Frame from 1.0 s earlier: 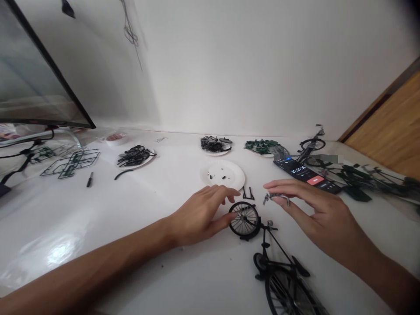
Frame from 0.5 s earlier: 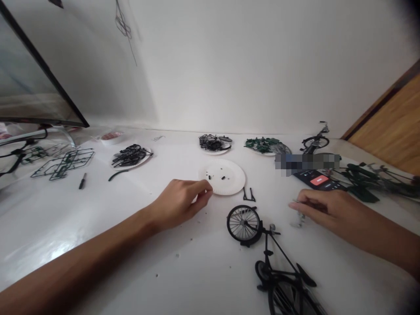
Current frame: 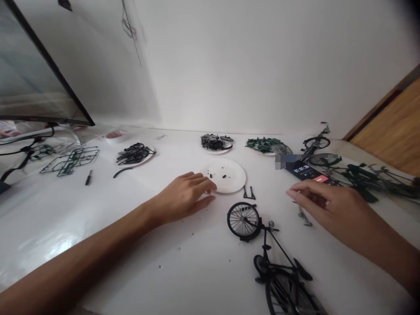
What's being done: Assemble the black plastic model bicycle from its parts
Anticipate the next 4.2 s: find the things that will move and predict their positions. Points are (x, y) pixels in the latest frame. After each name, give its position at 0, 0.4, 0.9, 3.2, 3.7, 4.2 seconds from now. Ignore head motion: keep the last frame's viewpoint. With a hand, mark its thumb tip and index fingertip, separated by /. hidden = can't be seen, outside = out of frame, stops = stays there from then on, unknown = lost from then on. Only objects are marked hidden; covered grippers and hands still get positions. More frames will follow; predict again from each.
black model bicycle: (270, 259) (270, 262) (272, 266) hidden (265, 256) (277, 272)
left hand: (216, 198)/(217, 192) (236, 215)/(234, 218) (246, 215)/(241, 222) (168, 145)/(166, 139) (192, 158)/(192, 157) (264, 236)/(254, 237)
right hand: (285, 195)/(286, 198) (250, 223)/(246, 211) (249, 228)/(242, 214) unknown

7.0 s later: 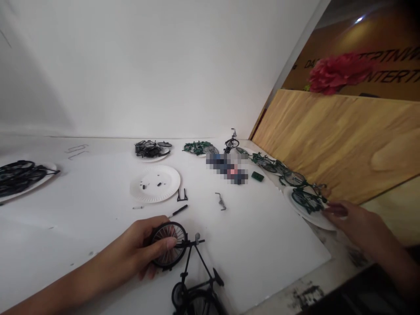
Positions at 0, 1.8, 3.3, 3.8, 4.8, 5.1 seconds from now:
black model bicycle: (192, 273) (188, 283) (187, 282) (187, 266) (184, 259) (184, 257)
left hand: (181, 238)/(172, 247) (179, 239)/(170, 248) (178, 234)/(171, 241) (171, 228)/(172, 201) (158, 213)/(168, 209) (158, 213)/(167, 208)
right hand: (326, 211)/(330, 210) (341, 213)/(336, 213) (284, 187)/(281, 187) (179, 191)/(180, 193) (168, 218)/(172, 213) (171, 210)/(171, 209)

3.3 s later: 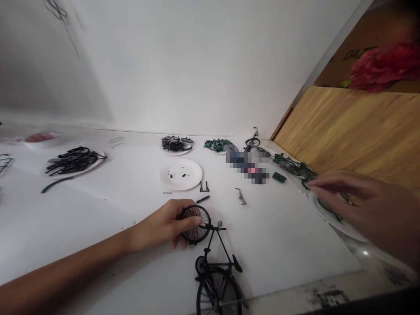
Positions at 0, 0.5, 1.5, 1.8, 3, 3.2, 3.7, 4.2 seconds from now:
black model bicycle: (213, 257) (213, 245) (210, 240) (209, 238) (205, 238) (205, 237) (204, 238) (205, 242)
thin silver wire fender stay: hidden (202, 190) hidden hidden hidden hidden hidden (196, 217)
left hand: (206, 217)/(198, 224) (200, 211)/(199, 190) (189, 198)/(196, 196) (188, 198)/(194, 196) (197, 200)/(198, 204) (196, 200)/(198, 204) (196, 200)/(198, 204) (199, 203)/(199, 208)
right hand: (311, 189)/(307, 188) (206, 181)/(206, 184) (195, 204)/(197, 201) (198, 198)/(197, 198) (204, 221)/(201, 228) (204, 216)/(203, 224) (205, 220)/(201, 226) (210, 223)/(196, 226)

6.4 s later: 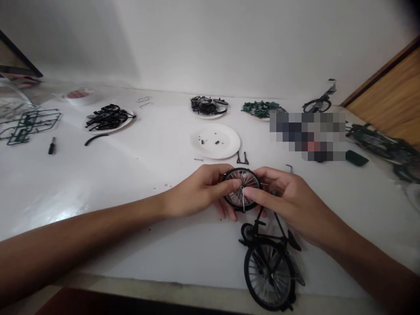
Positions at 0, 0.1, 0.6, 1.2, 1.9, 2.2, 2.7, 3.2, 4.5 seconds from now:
thin silver wire fender stay: (243, 199) (243, 200) (243, 201) (242, 203) (241, 203) (239, 204) (240, 206) (241, 206) (243, 209)
left hand: (247, 182)/(249, 190) (246, 182)/(248, 188) (248, 181)/(247, 190) (244, 177)/(243, 189) (244, 177)/(243, 190) (246, 175)/(244, 191) (247, 178)/(241, 192) (249, 181)/(245, 191) (198, 132)/(203, 131)
right hand: (243, 187)/(242, 185) (244, 188)/(242, 186) (244, 189)/(245, 188) (242, 192)/(246, 192) (241, 192)/(244, 194) (240, 193)/(243, 195) (239, 195)/(240, 191) (240, 197)/(241, 192) (241, 194)/(246, 195)

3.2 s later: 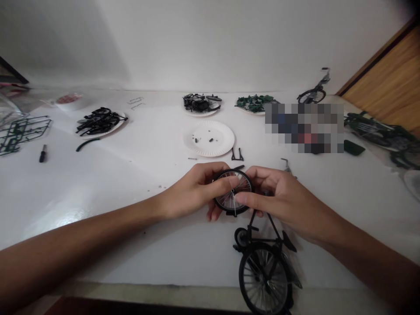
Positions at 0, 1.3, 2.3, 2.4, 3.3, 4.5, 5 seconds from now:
small metal axle pin: (193, 158) (193, 158) (201, 161) (202, 161) (209, 155) (236, 192) (233, 193)
left hand: (241, 177)/(238, 188) (189, 131)/(195, 129) (194, 163)/(200, 164) (196, 164)/(206, 165) (200, 164)/(216, 155) (224, 195)/(240, 199) (238, 190)/(236, 180)

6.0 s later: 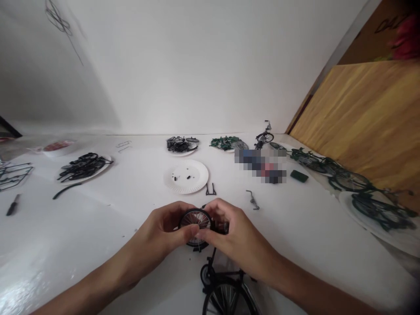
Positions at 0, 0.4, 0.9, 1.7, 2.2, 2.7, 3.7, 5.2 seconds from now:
thin silver wire fender stay: (199, 244) (198, 241) (197, 238) (207, 233) (207, 234) (205, 235) (205, 238) (200, 240)
small metal axle pin: (197, 223) (197, 221) (195, 220) (204, 213) (205, 217) (206, 221) (208, 223) (211, 236)
left hand: (202, 226)/(204, 218) (203, 221)/(205, 217) (195, 222)/(205, 215) (195, 239)/(198, 204) (197, 240)/(201, 206) (198, 242)/(200, 208) (197, 246)/(201, 208) (200, 240)/(202, 208)
right hand: (197, 232)/(201, 217) (197, 229)/(196, 233) (204, 223)/(195, 226) (210, 217)/(207, 216) (210, 217)/(210, 220) (212, 217)/(215, 224) (210, 220)/(216, 229) (203, 231)/(202, 226)

